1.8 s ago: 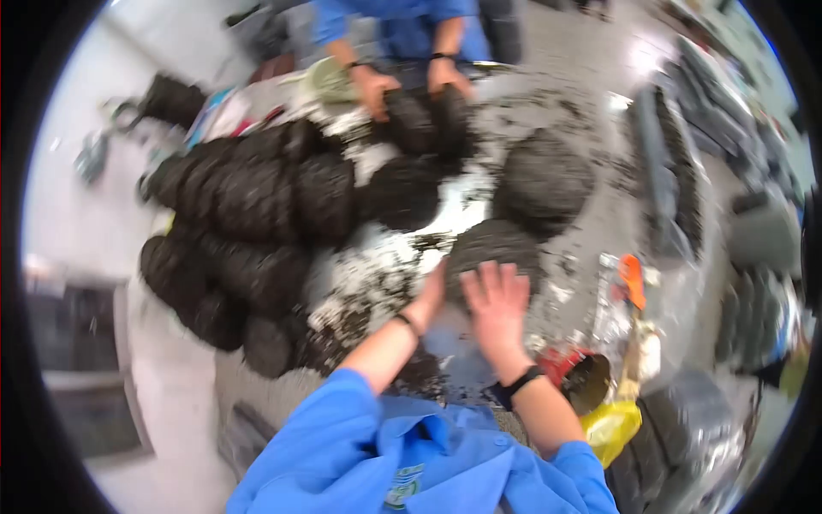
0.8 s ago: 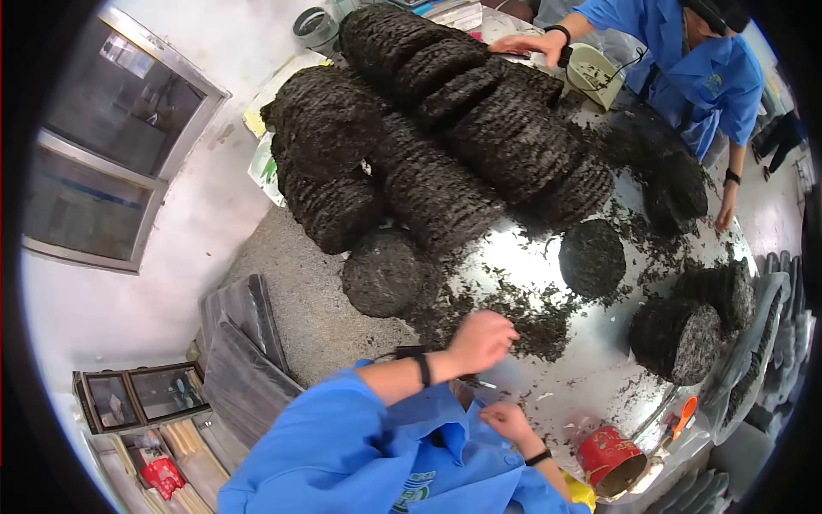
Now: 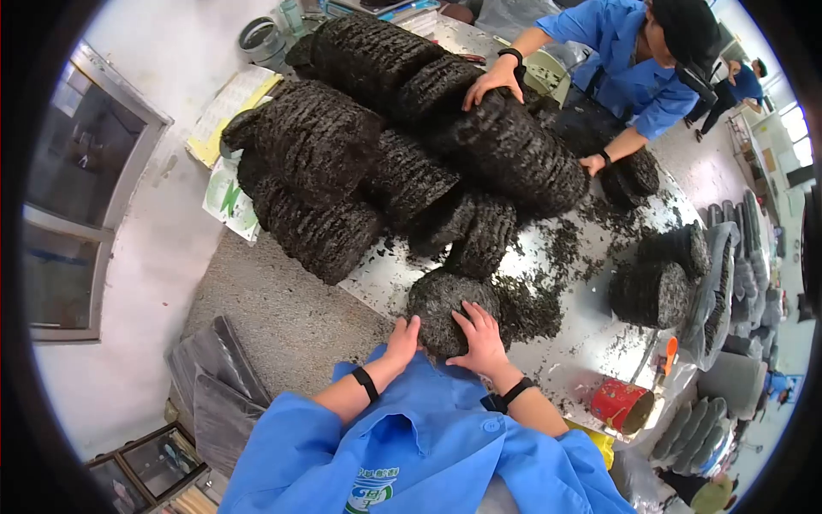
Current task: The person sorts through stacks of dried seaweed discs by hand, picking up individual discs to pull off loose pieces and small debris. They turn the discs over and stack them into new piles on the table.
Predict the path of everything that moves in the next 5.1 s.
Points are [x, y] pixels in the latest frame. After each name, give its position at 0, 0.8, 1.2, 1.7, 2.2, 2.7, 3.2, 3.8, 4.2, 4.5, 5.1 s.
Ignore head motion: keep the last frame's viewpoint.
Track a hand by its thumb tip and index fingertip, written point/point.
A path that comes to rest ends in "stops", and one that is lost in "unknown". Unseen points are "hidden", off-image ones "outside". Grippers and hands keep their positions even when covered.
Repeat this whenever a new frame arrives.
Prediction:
dark round seaweed disc: [448, 311] [534, 306] [574, 321] [592, 320] hidden hidden hidden hidden hidden hidden hidden
dark round seaweed disc: hidden hidden [523, 310] [560, 337] [601, 318] [601, 318] hidden hidden hidden hidden hidden
dark round seaweed disc: hidden hidden hidden [518, 298] [521, 301] [566, 306] [600, 318] hidden hidden hidden hidden
dark round seaweed disc: hidden hidden hidden hidden hidden [555, 303] [544, 304] [608, 316] [608, 316] [608, 316] hidden
dark round seaweed disc: hidden hidden hidden hidden hidden hidden hidden [473, 308] [500, 306] [554, 309] [582, 316]
dark round seaweed disc: hidden hidden hidden hidden hidden hidden hidden hidden hidden [519, 308] [579, 326]
left hand: [416, 317]/[412, 323] [487, 316]/[481, 303] [493, 320]/[491, 309] [500, 319]/[504, 317] [485, 307]/[467, 290] [545, 351]/[536, 302] [496, 291]/[493, 287] [477, 310]/[454, 281] [507, 300]/[498, 293] [506, 309]/[506, 300] [541, 315]/[543, 315]
right hand: [452, 361]/[456, 312] [549, 339]/[554, 319] [593, 341]/[588, 335] [557, 362]/[565, 344] [493, 349]/[514, 309] [539, 355]/[566, 313] [578, 358]/[602, 337] [545, 355]/[559, 337] [506, 345]/[533, 309] [581, 332]/[586, 324] [577, 352]/[584, 342]

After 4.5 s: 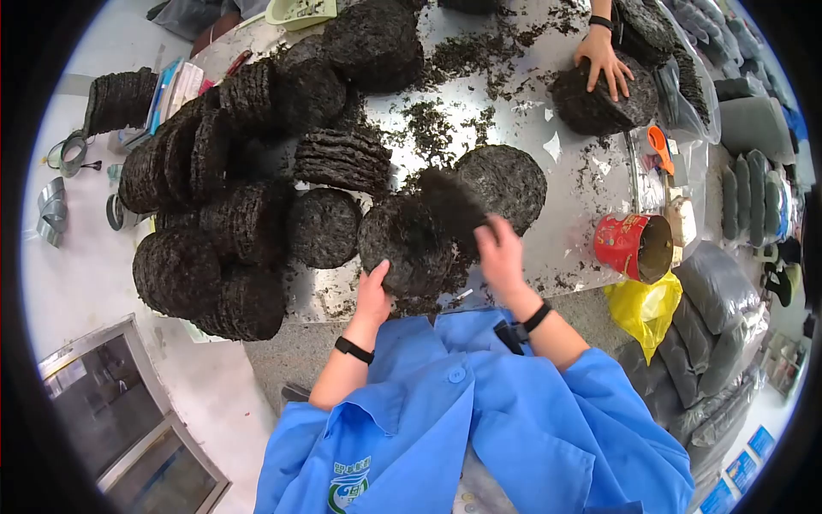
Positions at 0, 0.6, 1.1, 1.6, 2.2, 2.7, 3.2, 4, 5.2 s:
dark round seaweed disc: [455, 209] [498, 191] [498, 191] [498, 191] [498, 191] [498, 191] [498, 191] [498, 191] hidden
dark round seaweed disc: [403, 245] [464, 227] [481, 224] [515, 222] [551, 248] [663, 244] [689, 277] [605, 226] [502, 190]
red tin can: [632, 247] [632, 247] [632, 247] [632, 247] [632, 247] [631, 243] [630, 239] [617, 211] [617, 211]
left hand: [384, 262]/[387, 248] [389, 263]/[410, 249] [452, 219]/[426, 192] [483, 218]/[453, 179] [573, 237]/[571, 234] [680, 253]/[683, 255] [631, 268]/[630, 264] [642, 293]/[633, 213] [320, 221]/[323, 219]
right hand: [478, 230]/[483, 213] [486, 257]/[491, 238] [522, 232]/[521, 213] [551, 267]/[546, 232] [573, 318]/[590, 276] [694, 284]/[697, 262] [715, 312]/[714, 291] [657, 275]/[628, 212] [479, 208]/[476, 184]

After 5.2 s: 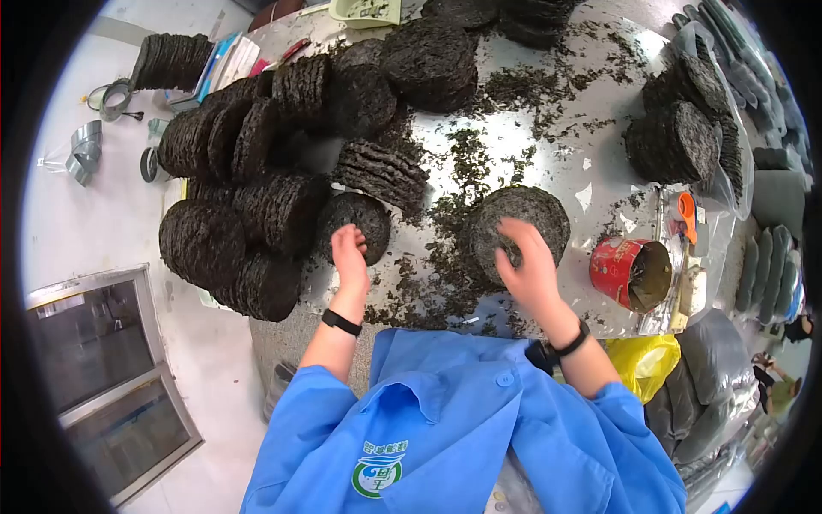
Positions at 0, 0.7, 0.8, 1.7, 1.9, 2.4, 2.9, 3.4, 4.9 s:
medium stack of dried seaweed discs: [381, 173] [423, 241] [422, 240] [416, 260] [417, 260] [416, 253] [400, 245] [416, 253] [421, 252]
dark round seaweed disc: hidden [397, 239] [395, 240] [419, 260] [425, 259] [483, 252] [523, 231] [525, 233] hidden
dark round seaweed disc: hidden hidden hidden hidden hidden hidden [396, 246] [426, 258] hidden
left hand: [350, 227]/[353, 225] [363, 267]/[361, 258] [352, 259]/[340, 244] [387, 276]/[395, 262] [355, 271]/[391, 254] [368, 268]/[390, 254] [349, 271]/[365, 257] [377, 290]/[379, 248] [376, 283]/[387, 248]
right hand: [499, 252]/[501, 230] [395, 286]/[389, 245] [394, 279]/[390, 244] [436, 319]/[404, 291] [435, 328]/[404, 291] [522, 300]/[516, 279] [545, 267]/[577, 247] [426, 324]/[439, 272] [478, 319]/[473, 273]

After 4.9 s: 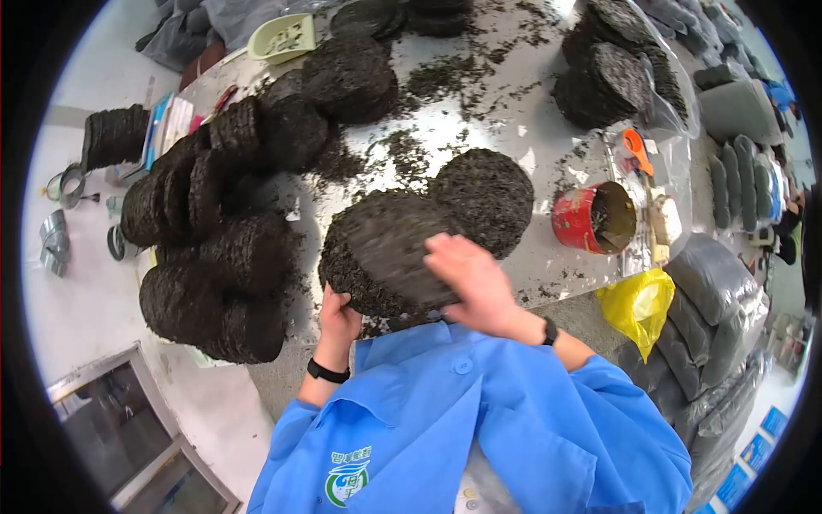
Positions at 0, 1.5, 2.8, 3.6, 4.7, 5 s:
medium stack of dried seaweed discs: [381, 256] [557, 260] [450, 257] [388, 267] hidden hidden
dark round seaweed disc: [405, 247] [555, 201] hidden hidden hidden hidden
dark round seaweed disc: hidden [554, 257] [477, 250] [481, 210] hidden hidden
dark round seaweed disc: hidden hidden hidden [397, 257] [576, 153] [532, 161]
left hand: [344, 295]/[346, 259] [585, 261]/[590, 256] [435, 300]/[435, 248] [359, 287]/[356, 258] [363, 281]/[315, 271] [354, 286]/[316, 277]
right hand: [446, 300]/[425, 257] [573, 283]/[582, 255] [484, 320]/[493, 239] [452, 288]/[446, 243] [610, 193]/[608, 174] [569, 207]/[572, 186]

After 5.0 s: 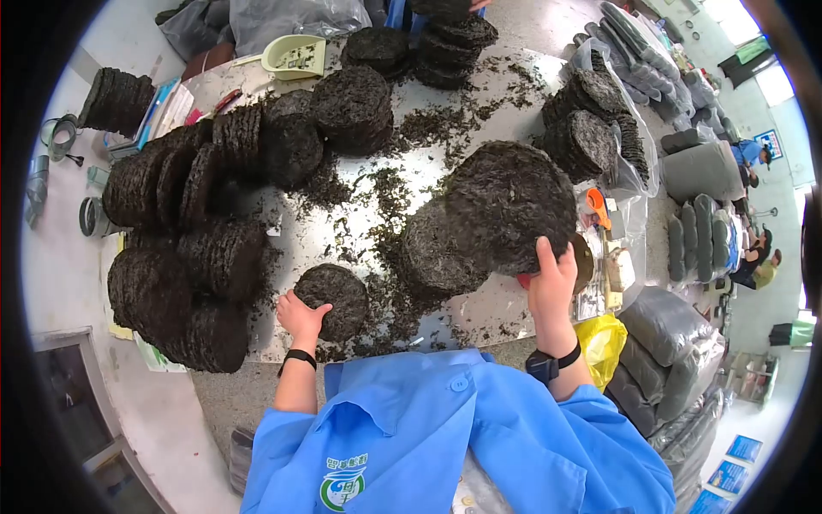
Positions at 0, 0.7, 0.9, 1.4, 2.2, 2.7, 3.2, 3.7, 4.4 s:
dark round seaweed disc: [510, 207] [449, 279] [480, 228] [456, 248] [456, 248] [456, 248] [456, 248] hidden hidden
thin stack of dried seaweed discs: [330, 302] [340, 314] [334, 306] [310, 297] [484, 183] [480, 185] [673, 265] [556, 235] [496, 223]
left hand: [327, 307]/[292, 293] [295, 290]/[315, 287] [330, 312]/[291, 295] [283, 303]/[281, 296] [430, 249]/[432, 241] [436, 242]/[436, 239] [584, 252]/[583, 247] [503, 244]/[521, 232] [322, 272]/[329, 259]
right hand: [541, 243]/[544, 227] [449, 300]/[451, 270] [511, 254]/[512, 234] [489, 307]/[496, 295] [512, 224]/[497, 225] [507, 221]/[493, 223] [662, 297]/[657, 284] [579, 266]/[566, 260] [537, 247]/[526, 237]

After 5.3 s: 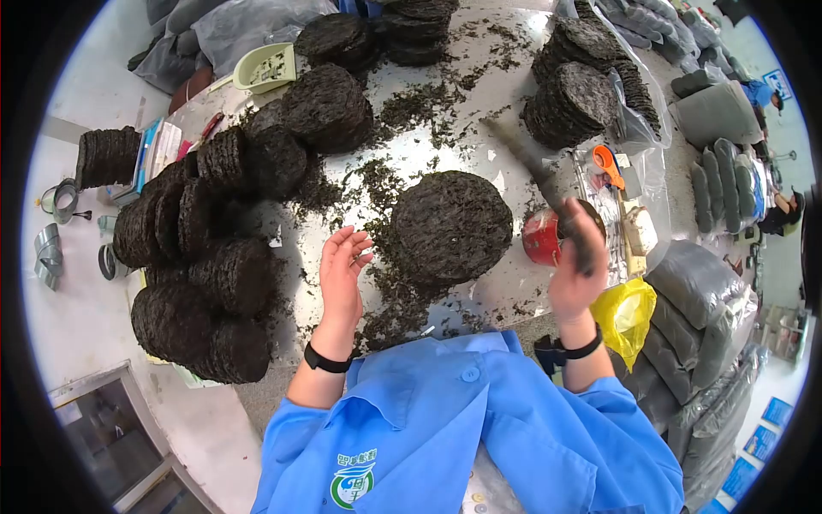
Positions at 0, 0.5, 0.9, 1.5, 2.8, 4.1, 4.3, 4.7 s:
dark round seaweed disc: [539, 186] [455, 222] hidden hidden hidden hidden hidden hidden
tall stack of dried seaweed discs: [448, 234] [453, 226] [417, 239] [384, 263] [388, 285] [437, 237] [505, 185] [496, 133]
dark round seaweed disc: hidden hidden [370, 259] [329, 287] [294, 277] stops
left hand: [346, 242]/[351, 228] [458, 258]/[461, 227] [364, 272]/[362, 266] [303, 271]/[308, 267] [348, 305]/[331, 279] [366, 246]/[392, 238] [449, 198]/[461, 201] [394, 279]/[393, 280]
right hand: [559, 242]/[578, 216] [516, 270]/[517, 249] [493, 230]/[469, 231] [468, 233]/[449, 229] [430, 294]/[452, 265] [473, 289]/[502, 213] [502, 247]/[516, 174] [512, 171]/[516, 104]

